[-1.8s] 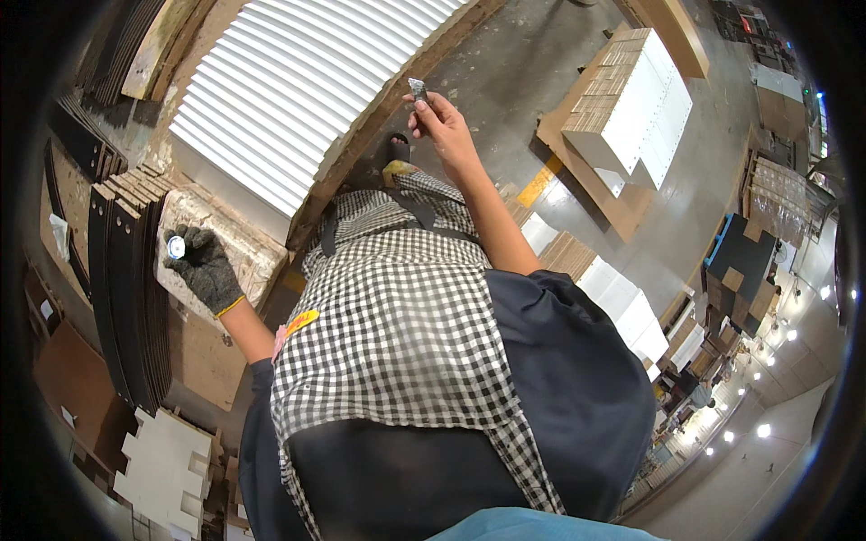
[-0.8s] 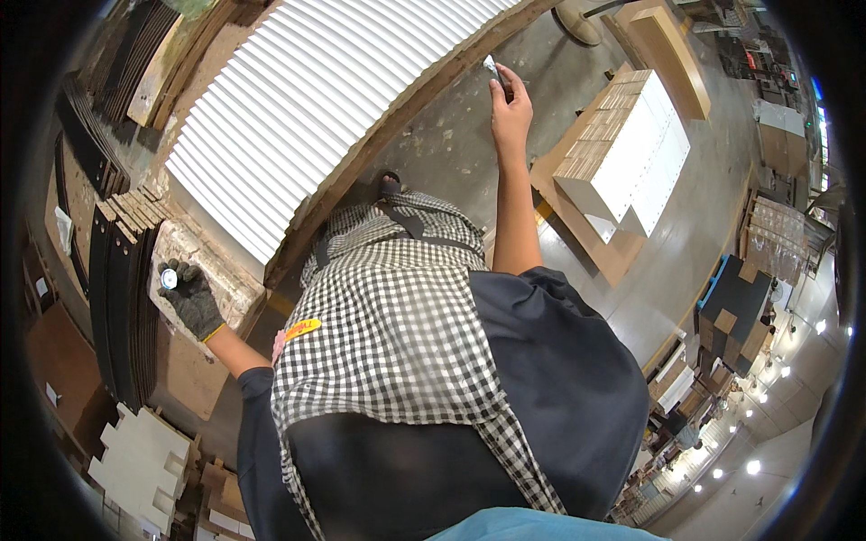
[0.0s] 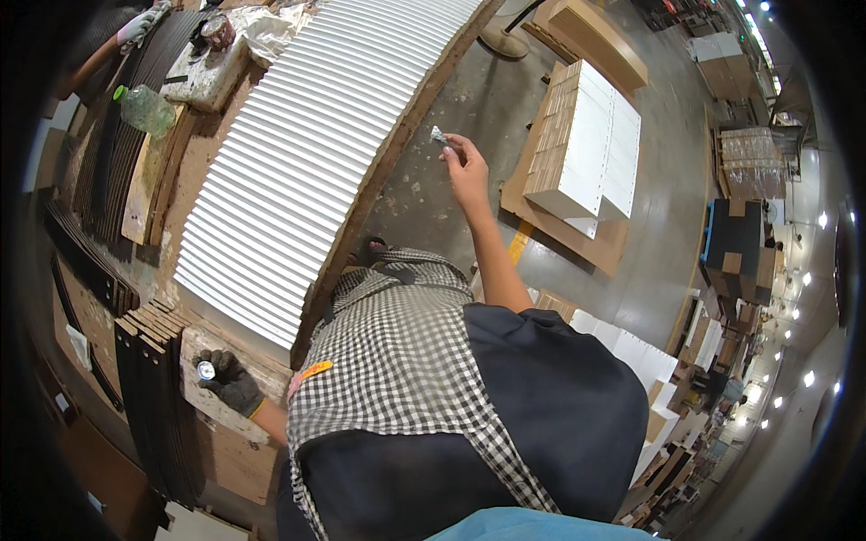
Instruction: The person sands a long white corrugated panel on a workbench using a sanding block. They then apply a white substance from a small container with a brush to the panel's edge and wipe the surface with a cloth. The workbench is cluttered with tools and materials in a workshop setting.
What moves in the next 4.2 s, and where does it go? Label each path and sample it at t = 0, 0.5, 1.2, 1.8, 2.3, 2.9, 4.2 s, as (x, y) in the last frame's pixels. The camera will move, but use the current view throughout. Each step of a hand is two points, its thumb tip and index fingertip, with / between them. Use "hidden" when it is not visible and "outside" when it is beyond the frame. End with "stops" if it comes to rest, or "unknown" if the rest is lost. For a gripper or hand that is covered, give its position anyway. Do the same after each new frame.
small blue cap of white filler: (206, 371) (258, 234) (332, 104) (331, 94) (340, 85) (380, 90) (262, 164)
small metal putty scraper: (442, 139) (434, 114) (456, 49) (464, 37) (468, 26) (399, 74) (272, 147)
left hand: (199, 357)/(196, 334) (243, 249)/(245, 218) (319, 107)/(316, 94) (333, 89)/(322, 86) (354, 77)/(334, 82) (379, 85)/(357, 86) (275, 272)/(259, 266)
right hand: (441, 150)/(444, 137) (435, 126)/(434, 115) (462, 53)/(453, 58) (472, 36)/(461, 48) (472, 27)/(461, 34) (403, 88)/(383, 68) (270, 166)/(253, 150)

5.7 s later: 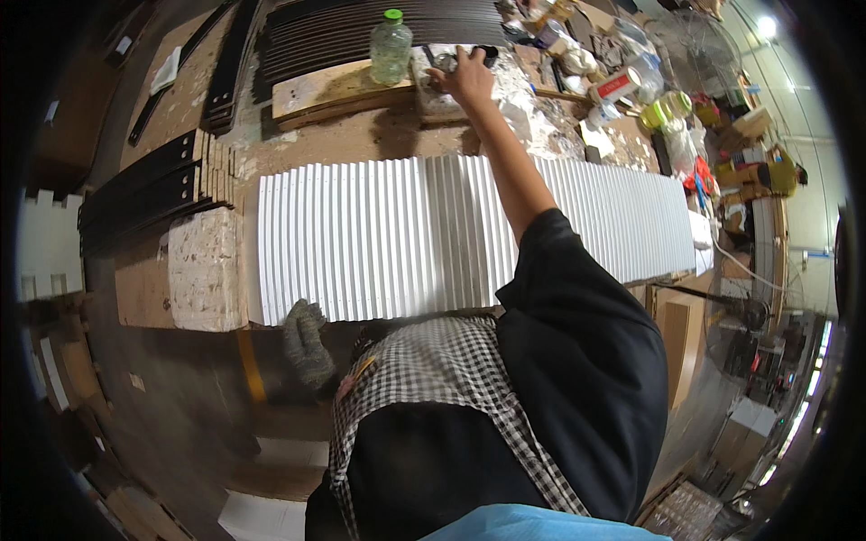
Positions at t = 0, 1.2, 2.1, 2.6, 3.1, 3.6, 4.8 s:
small blue cap of white filler: hidden hidden hidden hidden (371, 263) (351, 271) (352, 276)
small metal putty scraper: hidden hidden hidden hidden (391, 260) (375, 260) (360, 280)
white cloth rag: (520, 119) (463, 215) (277, 241) stops
left hand: (302, 316)/(300, 301) (451, 254)/(430, 212) (273, 362)/(245, 343) (300, 318)/(292, 303) (348, 282)/(354, 263) (334, 277)/(344, 256) (347, 285)/(342, 264)
right hand: (427, 71)/(459, 48) (417, 302)/(404, 261) (453, 59)/(488, 54) (426, 86)/(448, 77) (375, 272)/(367, 244) (394, 277)/(378, 258) (373, 294)/(361, 278)

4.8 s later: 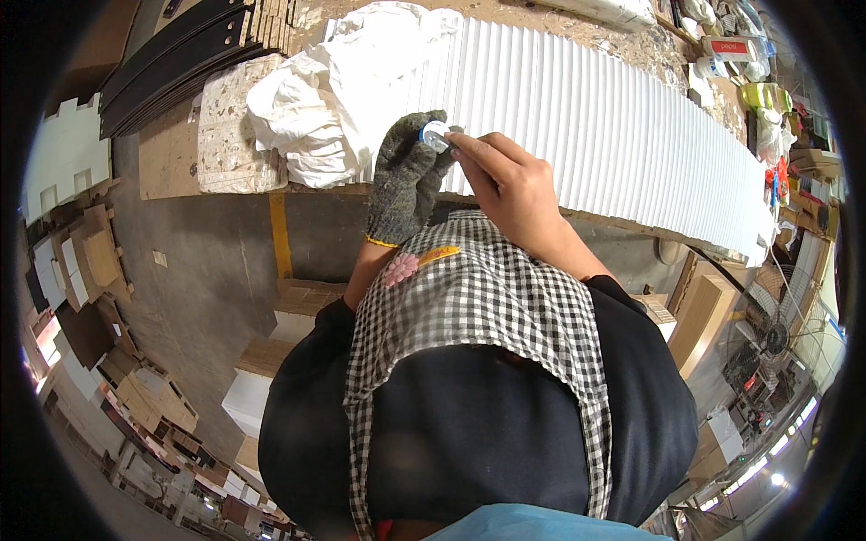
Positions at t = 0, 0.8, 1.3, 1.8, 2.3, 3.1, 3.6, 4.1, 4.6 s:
small blue cap of white filler: (434, 135) (437, 136) (439, 137) (439, 140) (343, 108) (352, 125) stops
small metal putty scraper: (451, 139) (460, 147) (467, 143) (468, 149) (606, 82) (598, 50) stops
left hand: (427, 145)/(424, 119) (420, 145)/(426, 118) (420, 144)/(429, 118) (418, 146)/(432, 118) (334, 121)/(333, 96) (341, 133)/(340, 113) stops
right hand: (462, 160)/(452, 137) (468, 155)/(459, 141) (470, 149)/(464, 134) (475, 152)/(466, 144) (601, 89)/(598, 74) (610, 40)/(601, 45) stops

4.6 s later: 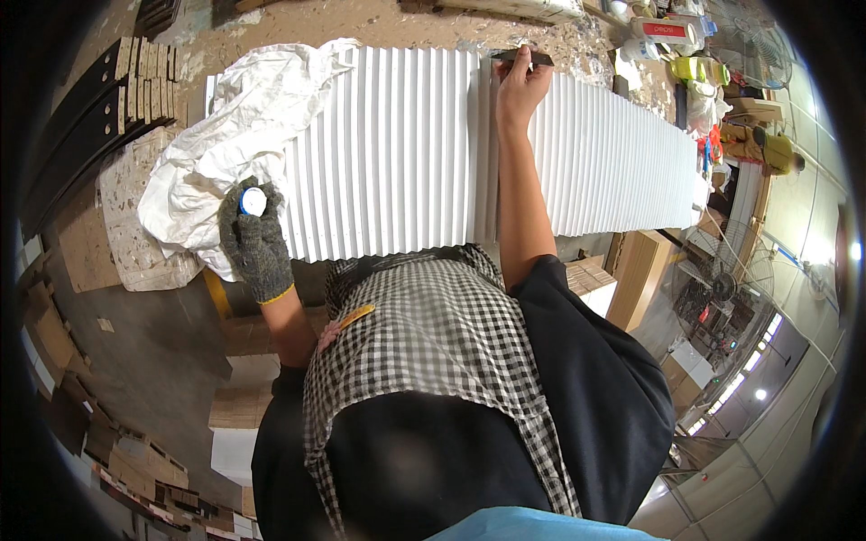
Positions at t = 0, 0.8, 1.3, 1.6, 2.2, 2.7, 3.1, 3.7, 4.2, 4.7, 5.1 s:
small blue cap of white filler: (253, 202) (244, 196) (389, 209) (405, 224) (369, 209) (408, 249) outside outside outside hidden hidden
small metal putty scraper: (513, 55) (561, 110) (411, 201) (406, 201) (426, 205) (399, 217) outside outside hidden hidden hidden
left hand: (243, 218)/(238, 187) (231, 213)/(228, 180) (356, 213)/(354, 169) (377, 226)/(373, 176) (375, 216)/(365, 166) (387, 228)/(378, 184) (295, 224)/(277, 196) (258, 260)/(241, 245) (256, 259)/(249, 245) (254, 267)/(231, 255) (268, 159)/(216, 136)
right hand: (526, 48)/(519, 52) (576, 111)/(573, 111) (448, 195)/(448, 190) (439, 198)/(444, 194) (456, 208)/(448, 187) (402, 246)/(395, 204) outside outside outside outside outside

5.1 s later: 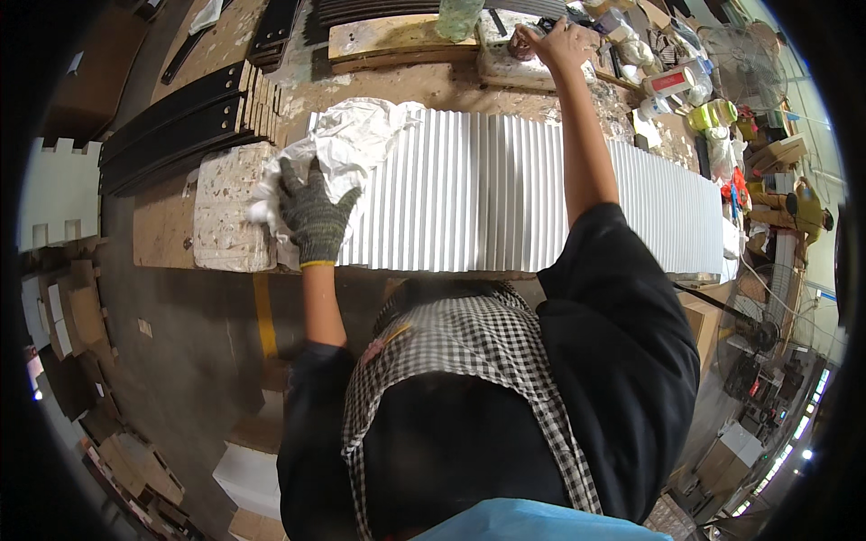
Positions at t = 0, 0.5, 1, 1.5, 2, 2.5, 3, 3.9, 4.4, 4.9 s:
white cloth rag: (332, 162) (317, 231) (362, 251) (529, 361) (402, 386) (351, 319) (373, 302) (331, 260) (328, 217) (371, 113)
left hand: (349, 189)/(310, 161) (333, 250)/(303, 217) (317, 130)/(322, 107) (404, 111)/(407, 103) (345, 96)/(349, 83) (351, 98)/(364, 88) (355, 108)/(374, 99) (369, 113)/(384, 101) (337, 86)/(363, 102) (284, 165)/(294, 129)
right hand: (510, 30)/(558, 14) (323, 235)/(318, 197) (371, 258)/(363, 235) (544, 371)/(547, 361) (423, 383)/(431, 379) (374, 324)/(387, 313) (361, 284)/(367, 275) (329, 258)/(330, 245) (313, 217)/(324, 192) (355, 112)/(368, 101)

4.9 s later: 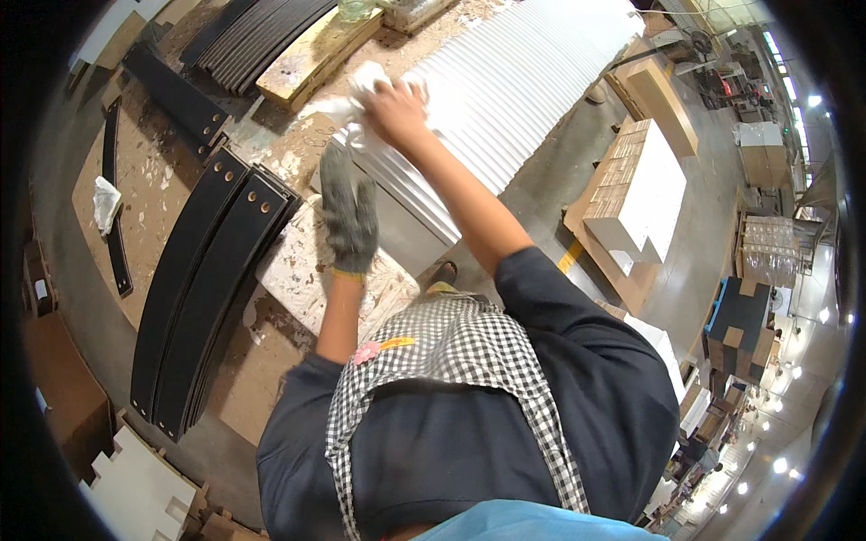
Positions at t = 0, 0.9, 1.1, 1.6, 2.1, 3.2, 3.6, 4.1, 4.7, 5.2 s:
white cloth rag: (375, 100) (410, 77) (436, 51) (478, 59) (533, 76) (492, 39) (529, 72) (514, 58) (573, 79) (549, 58)
left hand: (366, 178)/(340, 151) (371, 276)/(352, 263) (364, 284)/(345, 273) (359, 285)/(340, 273) (355, 294)/(340, 280) stops
right hand: (358, 112)/(358, 98) (376, 66)/(384, 61) (428, 37)/(424, 18) (472, 41)/(473, 36) (526, 66)/(531, 57) (493, 22)/(495, 22) (519, 51)/(526, 50) (508, 48)/(507, 39) (576, 64)/(582, 61) (540, 39)/(542, 36)

